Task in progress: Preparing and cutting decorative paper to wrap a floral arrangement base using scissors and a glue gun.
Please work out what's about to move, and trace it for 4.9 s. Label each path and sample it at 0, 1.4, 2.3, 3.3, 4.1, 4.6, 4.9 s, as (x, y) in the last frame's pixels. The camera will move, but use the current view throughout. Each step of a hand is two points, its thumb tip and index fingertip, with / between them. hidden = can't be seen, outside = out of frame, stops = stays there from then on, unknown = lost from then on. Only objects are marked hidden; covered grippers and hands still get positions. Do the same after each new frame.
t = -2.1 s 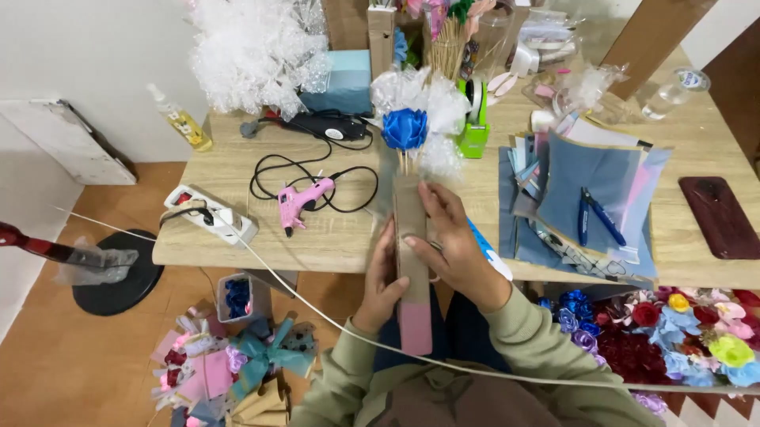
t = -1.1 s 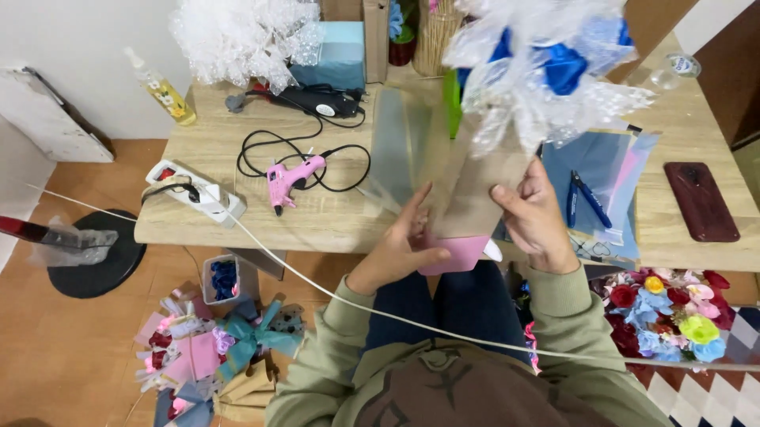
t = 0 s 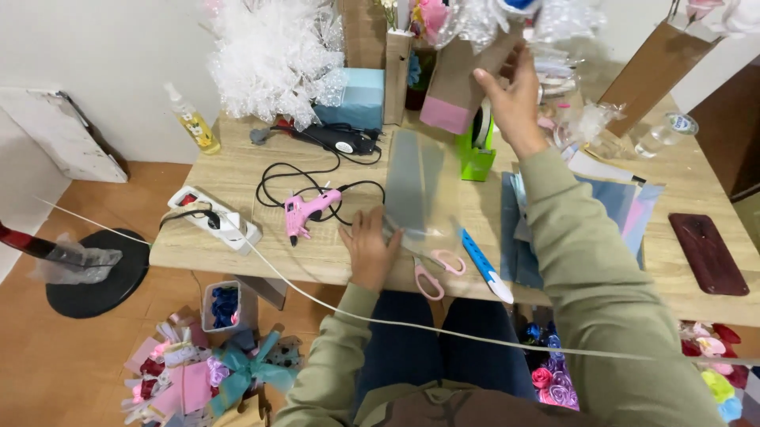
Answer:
blue rose bouquet on cardboard and pink base: (473, 57) (398, 55) (387, 52) (395, 66) (423, 124) stops
translucent beige wrapping sheet: (422, 190) (422, 186) (422, 186) (432, 191) (399, 191) (441, 228) (480, 256)
blue gold-edged wrapping sheet: (407, 184) (407, 184) (407, 184) hidden (434, 160) (441, 265) (479, 319)
pink-handled scissors: (427, 263) (427, 263) (427, 263) (427, 263) (427, 263) (440, 293) (454, 304)
blue and white utility knife: (484, 264) (484, 264) (484, 264) (484, 264) (484, 264) (484, 264) (510, 300)
left hand: (401, 230)/(384, 210) (391, 231)/(395, 219) (388, 227)/(398, 218) (388, 229)/(395, 221) (376, 251)/(372, 242) (393, 262)/(384, 249) (407, 291)/(398, 277)
right hand: (476, 68)/(501, 39) (409, 74)/(414, 52) (396, 74)/(401, 57) (417, 100)/(422, 76) (465, 266)/(463, 243) (428, 292)/(429, 272) (440, 279)/(442, 279)

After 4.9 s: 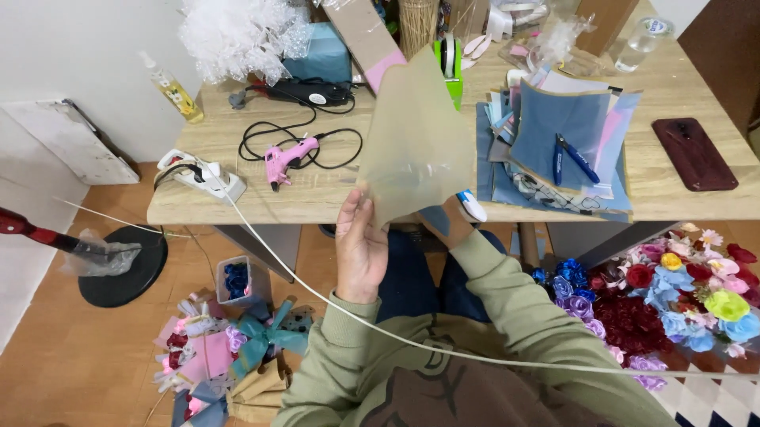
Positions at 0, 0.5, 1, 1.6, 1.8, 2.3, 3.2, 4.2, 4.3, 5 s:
translucent beige wrapping sheet: (416, 142) (449, 164) (516, 222) (553, 259) (520, 276) (429, 243) (407, 209) (440, 262) (452, 261) (474, 272)
blue gold-edged wrapping sheet: (435, 218) (455, 261) (445, 192) (573, 162) (540, 172) (516, 205) (549, 232) (554, 158) (563, 151) (506, 196)
pink-handled scissors: (402, 196) (400, 169) stops
blue and white utility knife: (470, 204) (461, 190) (449, 174) stops
left hand: (368, 204)/(359, 192) (388, 227)/(382, 212) (423, 254)/(421, 241) (462, 353)/(462, 250) (490, 304)/(465, 240) (410, 243)/(416, 231) (371, 225)/(388, 227) (388, 261)/(407, 210) (382, 261)/(403, 213) (434, 229)/(435, 221)
right hand: (398, 190)/(402, 192) (438, 190)/(450, 177) (494, 212)/(530, 192) (508, 228)/(582, 207) (489, 231)/(555, 203) (492, 239)/(559, 196) (517, 245)/(549, 222) (551, 189)/(587, 153) (563, 183)/(594, 153) (524, 207)/(534, 187)

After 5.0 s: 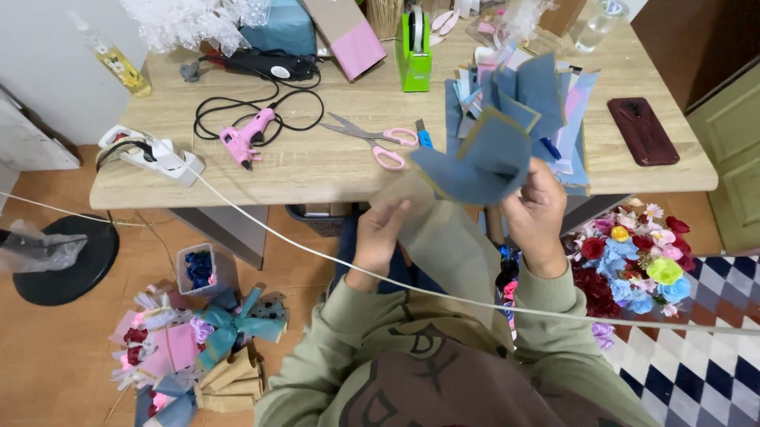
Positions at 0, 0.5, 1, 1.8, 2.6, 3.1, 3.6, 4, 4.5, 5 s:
translucent beige wrapping sheet: (449, 243) (417, 252) (409, 263) (401, 244) (300, 179) (366, 186) (469, 246) (454, 212) (439, 140) (436, 194)
blue gold-edged wrapping sheet: (481, 164) (516, 226) (519, 223) (537, 212) (387, 90) (375, 109) stops
left hand: (409, 202)/(409, 194) (367, 191)/(371, 193) (365, 190)/(372, 200) (357, 183)/(364, 190) (225, 187)/(241, 178) (311, 175)/(318, 176) (420, 215)/(363, 182) (427, 196)/(426, 208) (396, 165)/(374, 139) (398, 195)/(394, 160)
right hand: (497, 176)/(507, 156) (520, 219)/(502, 209) (529, 217)/(512, 206) (543, 193)/(530, 194) (386, 105)/(395, 98) (445, 156)/(399, 147) (488, 222)/(487, 223) (535, 175)/(553, 149) (474, 203)/(479, 197) (497, 197)/(491, 184)

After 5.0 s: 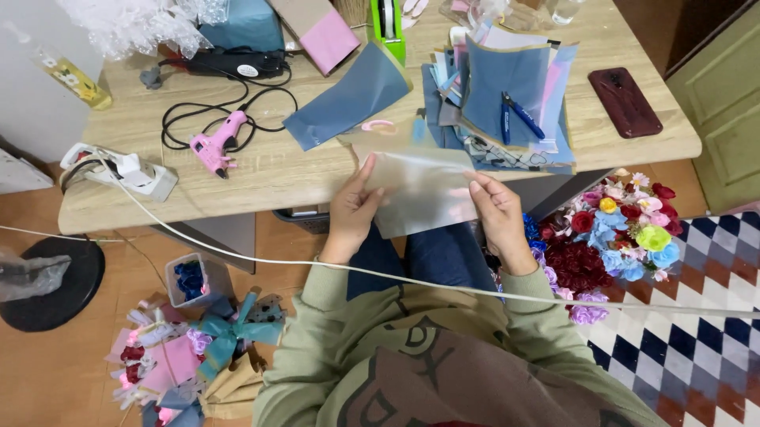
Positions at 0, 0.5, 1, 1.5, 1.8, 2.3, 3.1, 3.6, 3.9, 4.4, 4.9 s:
translucent beige wrapping sheet: (418, 184) (410, 183) (430, 205) (445, 248) (444, 249) (456, 276) (444, 280) (426, 253) (439, 237) (434, 205) (429, 203)
strip of clear tape: hidden hidden hidden hidden hidden (466, 227) (465, 229) (569, 150) (584, 29) outside outside
left hand: (379, 189)/(371, 153) (371, 200)/(355, 167) (467, 245)/(462, 190) (457, 221)/(456, 222) (460, 225)/(458, 225) (454, 218)/(451, 239) (451, 214)/(451, 232) (401, 187)/(408, 204) (411, 179)/(414, 199) (410, 158)/(409, 178) (405, 157)/(404, 175)
right hand: (481, 182)/(474, 168) (469, 190)/(479, 165) (480, 225)/(460, 204) (472, 210)/(464, 197) (467, 214)/(464, 209) (471, 222)/(469, 218) (475, 227)/(472, 228) (576, 146)/(578, 147) (608, 25)/(602, 20) outside outside

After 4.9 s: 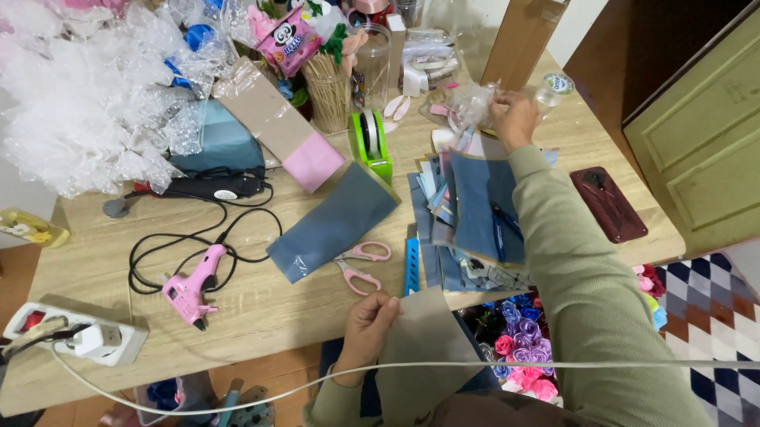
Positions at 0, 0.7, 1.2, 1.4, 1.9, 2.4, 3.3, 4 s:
translucent beige wrapping sheet: (424, 353) (414, 335) (404, 282) (419, 218) (398, 269) (342, 261) (367, 264) (443, 221)
stack of blue and pastel wrapping papers: (475, 213) (475, 213) (475, 213) (475, 213) (475, 213) (482, 215) (487, 201) (524, 185)
left hand: (394, 300)/(394, 318) (393, 291)/(398, 304) (417, 317)/(371, 299) (423, 323)/(331, 291) (372, 289)/(342, 264) (312, 286)/(312, 273) (339, 282)/(340, 266) (416, 222)/(403, 208)
right hand: (492, 101)/(495, 99) (473, 108)/(461, 98) (487, 264)/(465, 247) (510, 246)/(500, 233) (459, 313)/(455, 293) (465, 270)/(503, 219) (485, 244)/(500, 242) (526, 225)/(528, 245)

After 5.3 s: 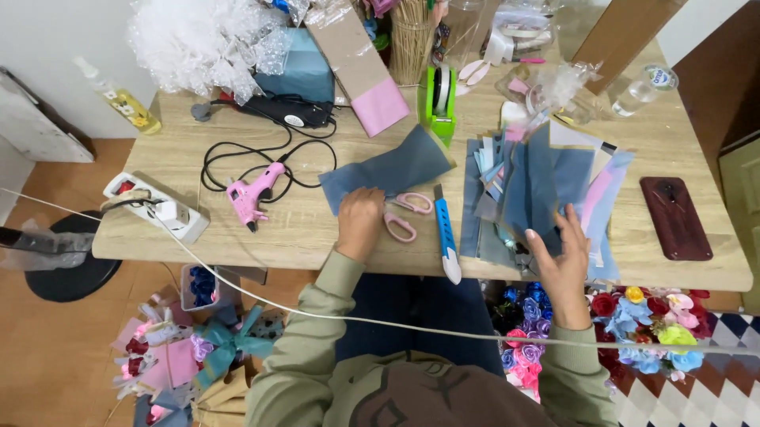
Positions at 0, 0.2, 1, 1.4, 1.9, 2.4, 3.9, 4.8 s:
blue gold-edged wrapping sheet: (386, 170) (407, 164) (436, 167) (445, 211) (427, 214) (425, 226) (442, 220) (440, 219)
strip of clear tape: hidden hidden hidden hidden (473, 219) (472, 234) (479, 227) (503, 222)
left hand: (378, 201)/(381, 198) (377, 188)/(379, 184) (405, 195)/(409, 203) (437, 247)/(453, 254) (432, 229)/(436, 216) (475, 240)/(463, 256) (447, 243)/(437, 232) (440, 244)/(426, 212)
right hand: (529, 231)/(552, 214) (545, 229)/(568, 206) (440, 265)/(459, 237) (476, 253)/(466, 252) (467, 258)/(475, 241) (475, 260)/(479, 256) (494, 224)/(496, 223) (519, 212)/(522, 205)

